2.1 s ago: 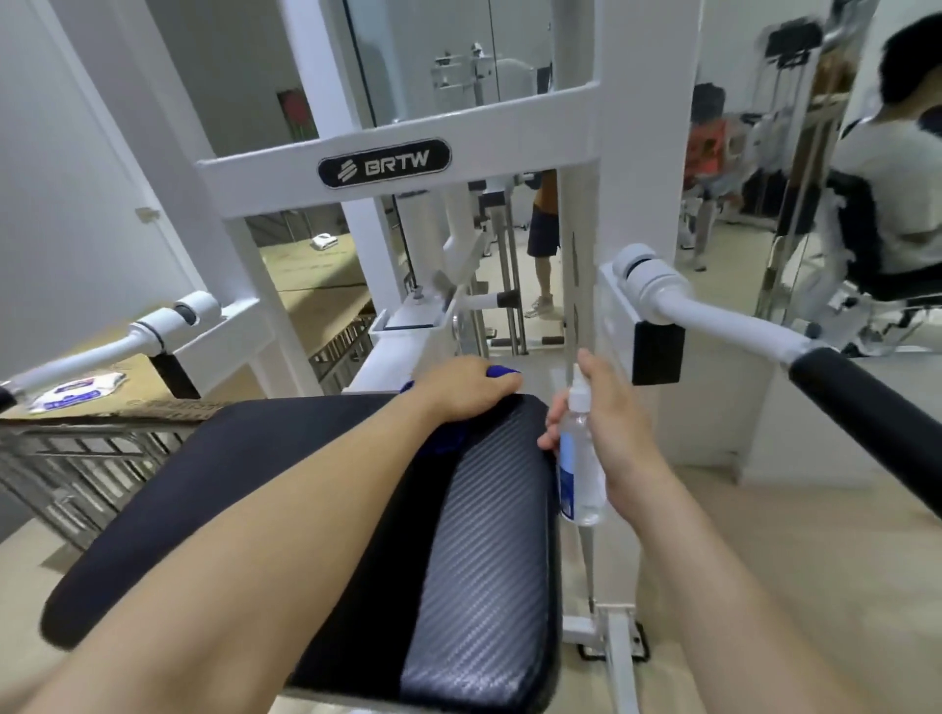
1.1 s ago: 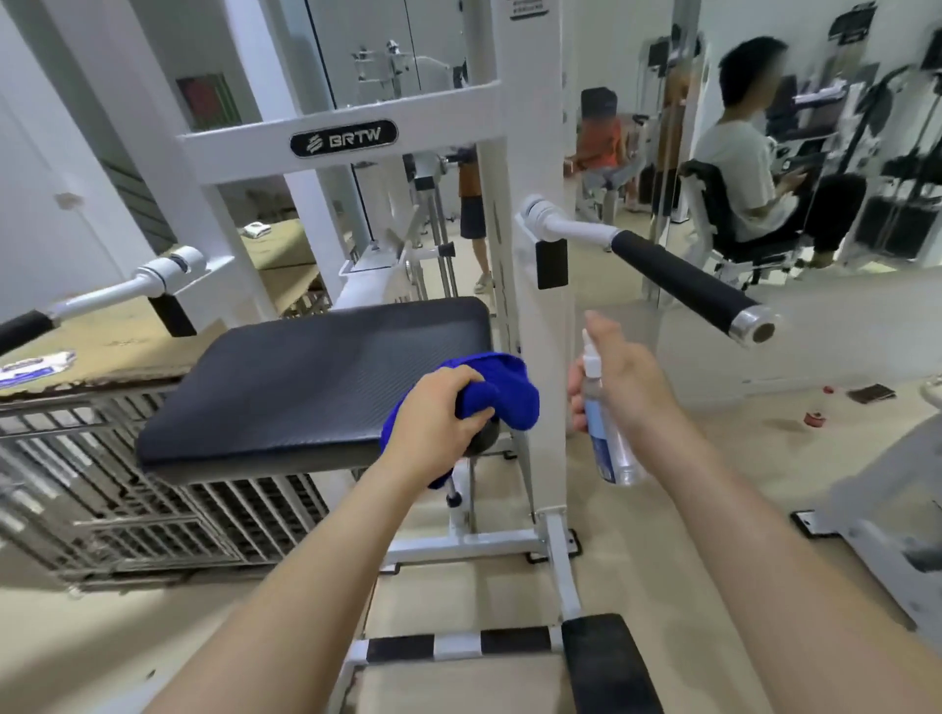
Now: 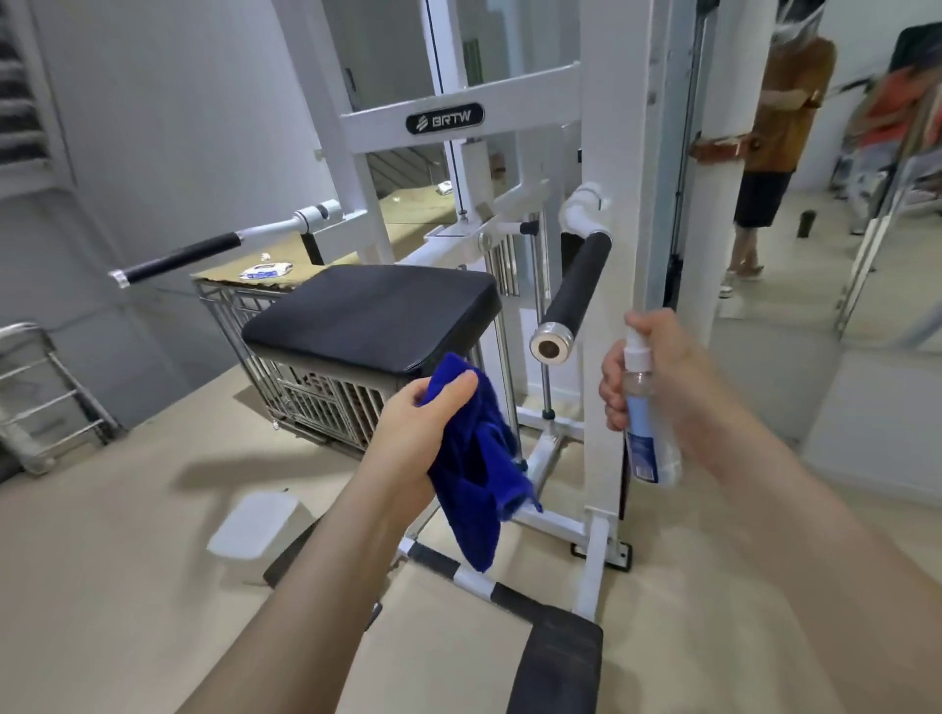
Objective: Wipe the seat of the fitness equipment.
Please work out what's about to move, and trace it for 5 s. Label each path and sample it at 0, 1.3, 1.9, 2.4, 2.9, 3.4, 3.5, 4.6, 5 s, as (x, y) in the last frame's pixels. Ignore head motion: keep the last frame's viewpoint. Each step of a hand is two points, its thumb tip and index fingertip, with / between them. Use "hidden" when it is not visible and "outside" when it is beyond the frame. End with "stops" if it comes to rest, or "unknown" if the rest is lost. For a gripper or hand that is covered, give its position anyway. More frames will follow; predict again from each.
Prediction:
blue cleaning cloth: (474, 459) (589, 296) (560, 360) (586, 344) (594, 337) (604, 302) (607, 306) (591, 324) (589, 318)
clear spray bottle: (648, 417) (675, 286) (640, 332) (675, 346) (664, 276) (650, 278) (649, 281) (648, 312) (634, 316)
left hand: (476, 382)/(470, 386) (629, 259)/(597, 251) (606, 319)/(582, 314) (602, 274)/(610, 240) (618, 263)/(568, 284) (619, 261)/(612, 257) (613, 279)/(610, 274) (619, 269)/(594, 264) (622, 249)/(601, 267)
right hand: (622, 314)/(616, 379) (636, 211)/(638, 266) (598, 253)/(602, 311) (655, 268)/(628, 297) (604, 261)/(590, 239) (610, 233)/(600, 226) (609, 237)/(600, 227) (618, 294)/(615, 261) (617, 236)/(589, 252)

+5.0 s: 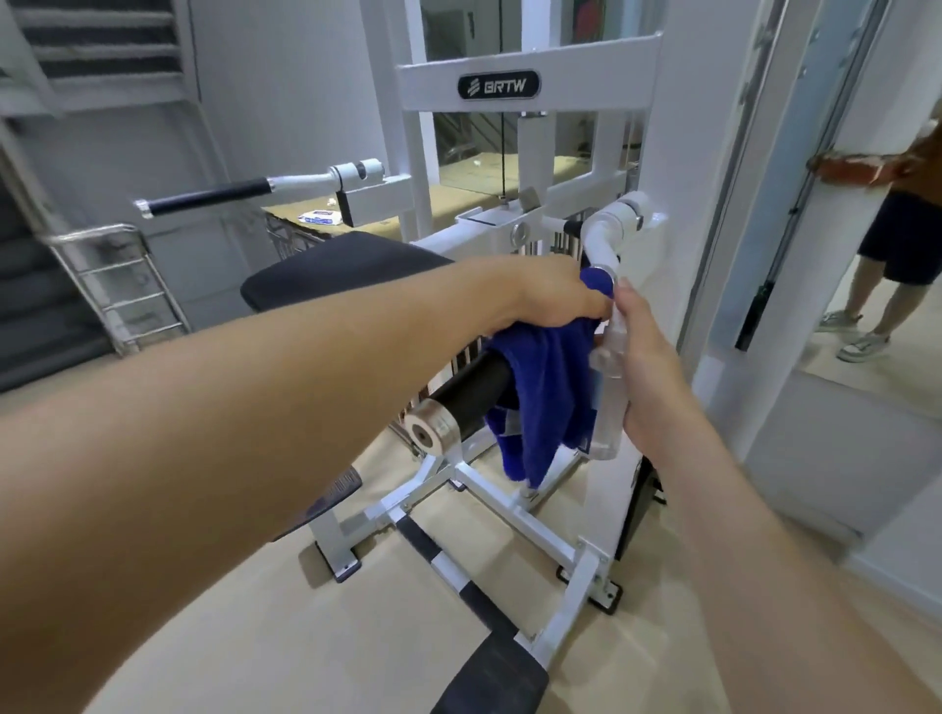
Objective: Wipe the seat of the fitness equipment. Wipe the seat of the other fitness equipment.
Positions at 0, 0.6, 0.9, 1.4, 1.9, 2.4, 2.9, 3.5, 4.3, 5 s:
blue cleaning cloth: (548, 375) (456, 511) (348, 596) outside outside outside hidden hidden outside outside
clear spray bottle: (609, 386) (517, 481) (430, 593) outside outside outside hidden outside outside outside
left hand: (610, 299)/(580, 315) (496, 392)/(488, 381) (340, 489)/(373, 478) outside outside outside unknown
right hand: (611, 280)/(577, 290) (513, 364)/(447, 404) (418, 469)/(362, 510) outside outside outside unknown

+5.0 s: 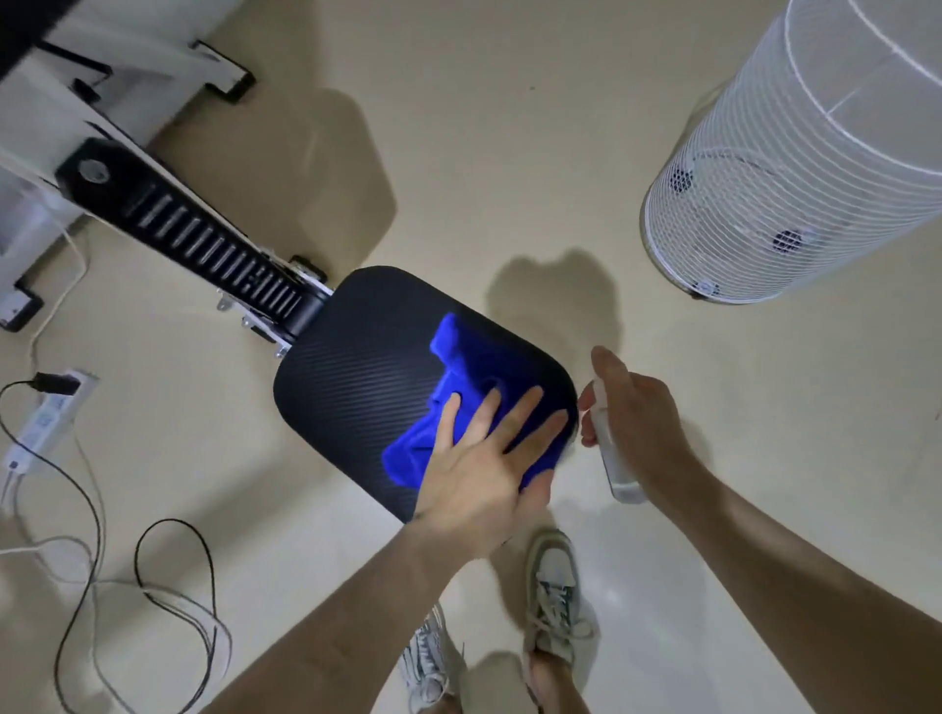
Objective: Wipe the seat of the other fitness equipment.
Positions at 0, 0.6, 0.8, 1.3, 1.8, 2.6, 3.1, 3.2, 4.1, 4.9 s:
blue cleaning cloth: (474, 395) (495, 380) (446, 327) (303, 345) (322, 445) (444, 432) (537, 416) (528, 407) (370, 309) (285, 414)
clear spray bottle: (614, 445) (597, 422) (546, 367) (481, 306) (395, 379) (554, 475) (675, 506) (677, 499) (460, 334) (88, 236)
left hand: (543, 467)/(552, 416) (543, 464)/(551, 412) (490, 363)/(487, 321) (296, 354)/(293, 348) (279, 424)/(313, 441) (480, 494)/(494, 452) (561, 481)/(579, 457) (568, 467)/(573, 457) (359, 262)/(373, 271) (258, 389)/(277, 409)
right hand: (596, 350)/(582, 411) (575, 341)/(580, 396) (534, 304)/(542, 360) (411, 239)/(437, 289) (305, 328)/(347, 372) (514, 375)/(527, 452) (665, 414)/(648, 475) (668, 407)/(650, 476) (405, 250)/(428, 317) outside/(135, 262)

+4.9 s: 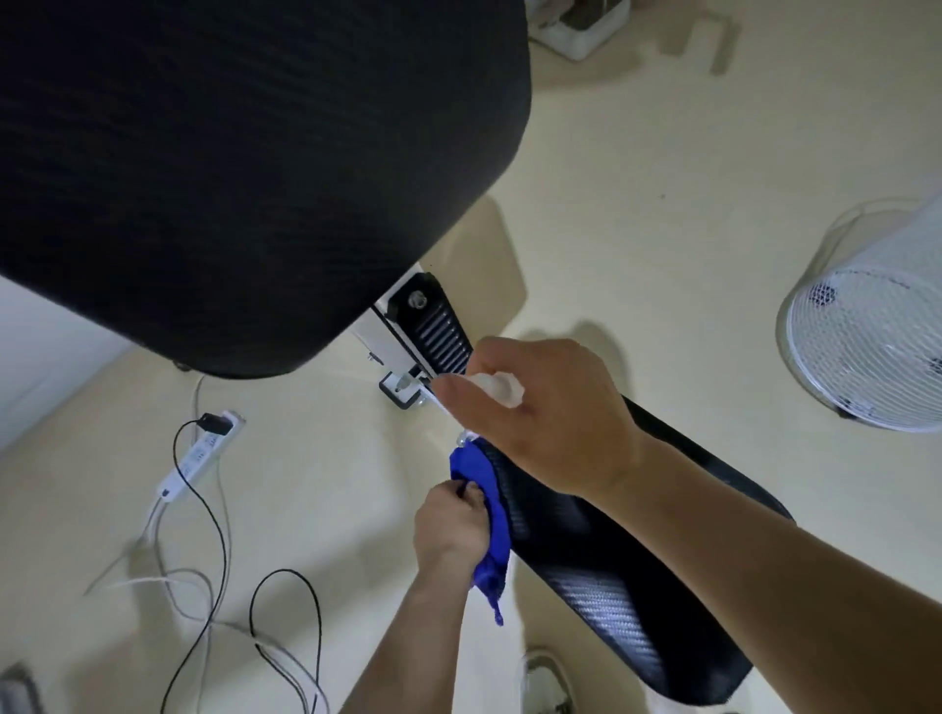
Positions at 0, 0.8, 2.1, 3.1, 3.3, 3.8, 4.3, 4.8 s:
blue cleaning cloth: (490, 515) (222, 201) (347, 129) outside outside outside hidden hidden
clear spray bottle: (493, 390) (459, 399) (629, 224) (713, 86) outside outside hidden hidden
left hand: (467, 487)/(482, 508) (261, 343)/(291, 248) (391, 187)/(402, 88) (478, 60)/(545, 18) outside outside unknown
right hand: (441, 375)/(495, 403) (395, 232)/(399, 365) (641, 35)/(597, 173) outside outside unknown

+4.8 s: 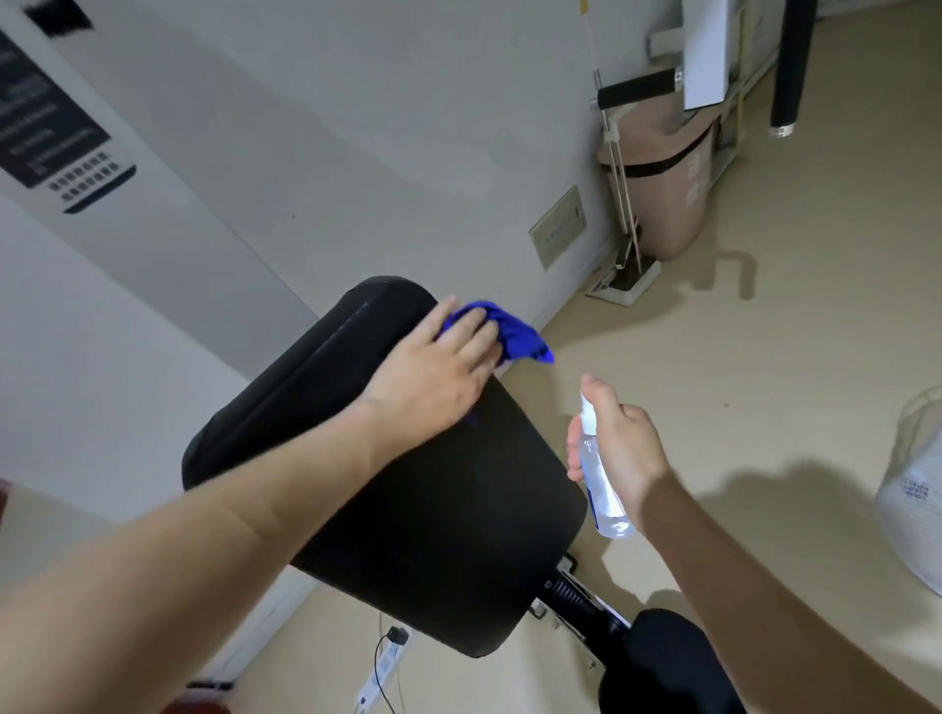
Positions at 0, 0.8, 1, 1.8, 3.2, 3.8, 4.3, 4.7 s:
blue cleaning cloth: (497, 336) (426, 316) (346, 313) (249, 463) (234, 496) (167, 465) (379, 524) (366, 482)
clear spray bottle: (602, 474) (534, 426) (495, 391) (410, 375) (359, 465) (372, 527) (422, 552) (477, 621)
left hand: (470, 367)/(483, 341) (409, 317)/(398, 276) (334, 281)/(329, 314) (171, 418)/(199, 446) (184, 505)/(144, 470) (195, 456)/(162, 393) (348, 572)/(378, 535) (376, 477)/(421, 439)
right hand: (582, 378)/(580, 439) (524, 330)/(511, 394) (486, 291)/(474, 365) (344, 287)/(366, 351) (282, 381)/(312, 453) (300, 432)/(320, 504) (394, 445)/(391, 515) (481, 500)/(456, 572)

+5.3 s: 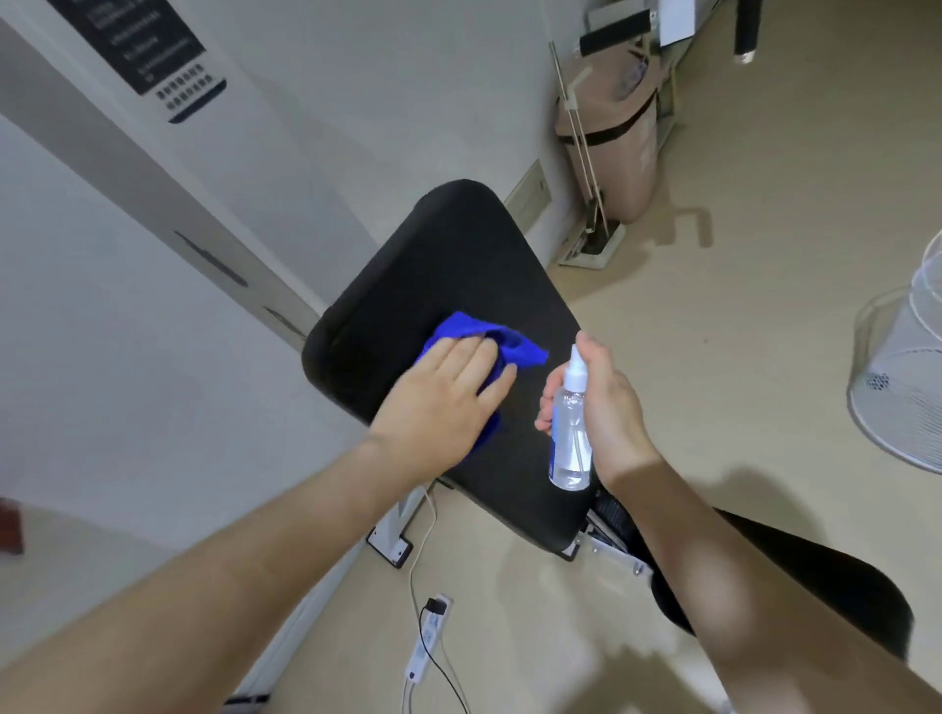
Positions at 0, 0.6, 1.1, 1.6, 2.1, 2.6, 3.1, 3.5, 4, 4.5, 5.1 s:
blue cleaning cloth: (474, 350) (466, 395) (520, 389) (564, 498) (580, 335) (610, 441) (595, 516) (493, 370) (487, 456) (557, 489) (613, 445)
clear spray bottle: (571, 427) (564, 569) (592, 559) (626, 547) (620, 482) (646, 498) (680, 586) (613, 604) (599, 606) (641, 636) (665, 529)
left hand: (474, 396)/(495, 360) (464, 421)/(489, 387) (513, 412)/(513, 402) (559, 513)/(575, 491) (586, 341)/(598, 306) (604, 457)/(624, 437) (581, 545)/(595, 519) (478, 383)/(488, 361) (467, 474)/(477, 460) (559, 485)/(570, 466) (613, 443)/(628, 423)
right hand: (572, 338)/(551, 398) (567, 483)/(554, 534) (609, 477)/(583, 528) (649, 475)/(614, 517) (638, 415)/(614, 458) (662, 442)/(638, 480) (692, 517)/(665, 561) (623, 521)/(612, 586) (600, 507)/(584, 563) (631, 540)/(618, 592) (678, 454)/(641, 496)

